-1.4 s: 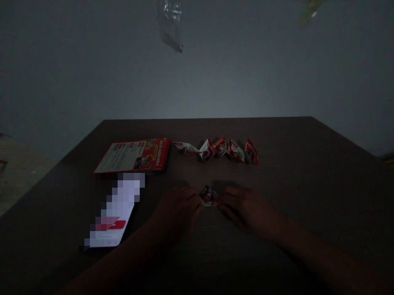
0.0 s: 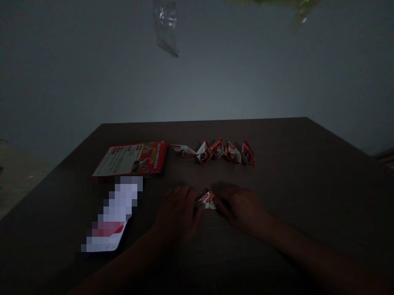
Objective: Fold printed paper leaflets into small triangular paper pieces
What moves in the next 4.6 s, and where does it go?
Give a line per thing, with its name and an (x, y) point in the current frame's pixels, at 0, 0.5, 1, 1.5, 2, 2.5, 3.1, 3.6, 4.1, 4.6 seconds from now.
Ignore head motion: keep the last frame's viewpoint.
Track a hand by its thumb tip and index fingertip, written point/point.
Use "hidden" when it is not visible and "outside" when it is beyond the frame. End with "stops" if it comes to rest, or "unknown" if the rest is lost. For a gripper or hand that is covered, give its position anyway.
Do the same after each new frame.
left hand: (201, 205)/(198, 202) (202, 210)/(200, 202) (199, 204)/(198, 206) (197, 198)/(193, 207) (211, 211)/(207, 194) (212, 212)/(208, 195) (213, 218)/(210, 196) (213, 213)/(212, 200) (211, 212)/(211, 206) (211, 211)/(209, 220)
right hand: (217, 201)/(221, 205) (217, 201)/(220, 205) (217, 201)/(221, 206) (217, 199)/(218, 193) (217, 200)/(215, 203) (215, 208)/(213, 207) (216, 208)/(222, 214) (215, 214)/(218, 216) (218, 208)/(224, 214) (218, 210)/(224, 216)

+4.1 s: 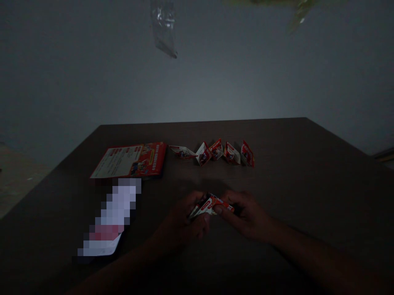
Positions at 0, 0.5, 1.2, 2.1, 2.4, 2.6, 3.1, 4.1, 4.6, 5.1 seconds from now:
folded red and white paper leaflet: (211, 205) (212, 205) (213, 206) (210, 202) (211, 202) (210, 203) (212, 211) (213, 205) (212, 217) (211, 208)
left hand: (210, 214)/(210, 209) (210, 214)/(208, 223) (210, 215)/(206, 224) (208, 212)/(204, 221) (207, 211)/(205, 220) (208, 211)/(206, 220) (210, 212)/(213, 197) (211, 220)/(208, 217) (211, 228)/(214, 220) (212, 225)/(214, 223)
right hand: (217, 210)/(223, 216) (217, 213)/(224, 218) (214, 219)/(219, 222) (217, 212)/(214, 199) (218, 213)/(216, 200) (219, 211)/(219, 205) (217, 217)/(220, 222) (219, 210)/(224, 214) (223, 229)/(214, 218) (222, 227)/(216, 223)

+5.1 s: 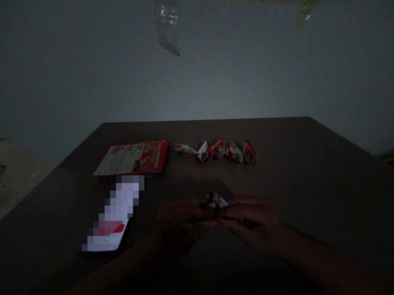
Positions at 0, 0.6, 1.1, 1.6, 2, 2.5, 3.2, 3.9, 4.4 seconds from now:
folded red and white paper leaflet: (214, 207) (213, 206) (211, 198) (212, 199) (211, 199) (213, 202) stops
left hand: (214, 225)/(216, 223) (213, 221)/(215, 219) (208, 205)/(209, 222) (212, 211)/(210, 216) (209, 209)/(208, 217) (207, 213)/(206, 222) (207, 212)/(199, 224) (208, 211)/(193, 218) (212, 213)/(194, 222)
right hand: (224, 227)/(218, 223) (224, 223)/(219, 221) (223, 207)/(219, 216) (222, 206)/(220, 209) (219, 210)/(217, 209) (223, 214)/(228, 216) (222, 213)/(228, 220) (219, 216)/(235, 224) (219, 217)/(236, 222)

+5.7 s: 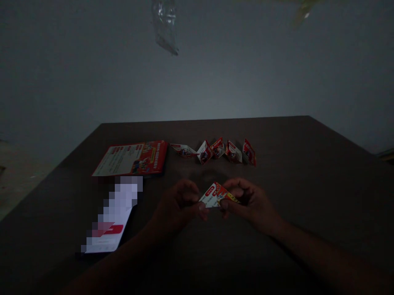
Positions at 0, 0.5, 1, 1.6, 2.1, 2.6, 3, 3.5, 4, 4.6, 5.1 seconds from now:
folded red and white paper leaflet: (216, 196) (213, 191) (214, 188) (212, 190) (209, 198) (209, 204) (209, 205) (214, 213) (209, 205) (210, 208) (208, 211)
left hand: (208, 206)/(198, 197) (200, 200)/(190, 194) (199, 199)/(193, 193) (199, 198)/(201, 185) (202, 196)/(201, 205) (204, 199)/(211, 202) (205, 200)/(210, 209) (212, 219)/(211, 218) (206, 200)/(208, 198) (204, 199)/(209, 201) (204, 200)/(206, 203)
right hand: (221, 204)/(224, 191) (230, 195)/(225, 182) (233, 194)/(234, 187) (228, 195)/(229, 189) (218, 209)/(219, 197) (220, 210)/(217, 196) (219, 210)/(217, 196) (218, 204)/(222, 207) (216, 211)/(217, 202) (217, 213)/(216, 201) (218, 222)/(210, 198)

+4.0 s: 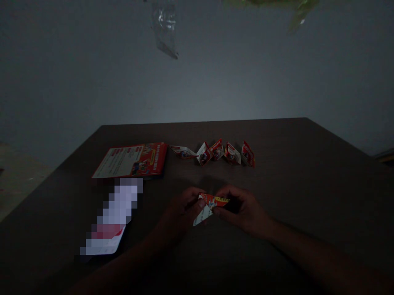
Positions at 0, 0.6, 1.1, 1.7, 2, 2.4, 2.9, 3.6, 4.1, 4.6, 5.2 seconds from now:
folded red and white paper leaflet: (208, 206) (209, 210) (208, 212) (209, 212) (210, 209) (217, 212) (219, 216) (218, 223) (220, 223) (220, 225) (218, 229)
left hand: (206, 201)/(207, 200) (204, 200)/(208, 202) (203, 201)/(206, 205) (206, 201)/(203, 207) (205, 203)/(203, 209) (208, 209)/(211, 209) (213, 226)/(216, 204) (219, 238)/(218, 209) (219, 250)/(219, 209) (222, 256)/(222, 207) (226, 257)/(223, 213)
right hand: (215, 212)/(216, 204) (216, 214)/(215, 202) (218, 223)/(210, 199) (219, 218)/(213, 193) (218, 215)/(212, 196) (215, 215)/(211, 198) (217, 221)/(210, 196) (215, 228)/(208, 205) (215, 224)/(210, 201) (215, 228)/(208, 203) (215, 228)/(209, 209)

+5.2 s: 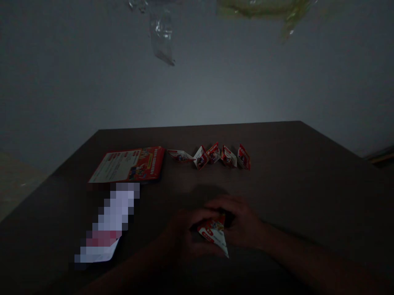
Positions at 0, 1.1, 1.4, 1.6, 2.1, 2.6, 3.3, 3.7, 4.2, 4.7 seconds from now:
folded red and white paper leaflet: (215, 232) (202, 212) (201, 209) (201, 208) (202, 209) (205, 214) (206, 215) (206, 216) (205, 215) (205, 223)
left hand: (222, 260)/(220, 215) (208, 218)/(204, 213) (206, 211)/(201, 214) (204, 210)/(199, 218) (205, 212)/(203, 215) (207, 216)/(204, 225) (208, 216)/(206, 226) (208, 217)/(206, 227) (207, 216)/(206, 226) (215, 227)/(208, 233)
right hand: (211, 231)/(205, 212) (216, 217)/(212, 221) (214, 219)/(217, 227) (213, 214)/(219, 227) (217, 208)/(218, 228) (216, 212)/(225, 232) (216, 213)/(225, 230) (215, 214)/(226, 230) (215, 212)/(225, 228) (213, 221)/(227, 237)

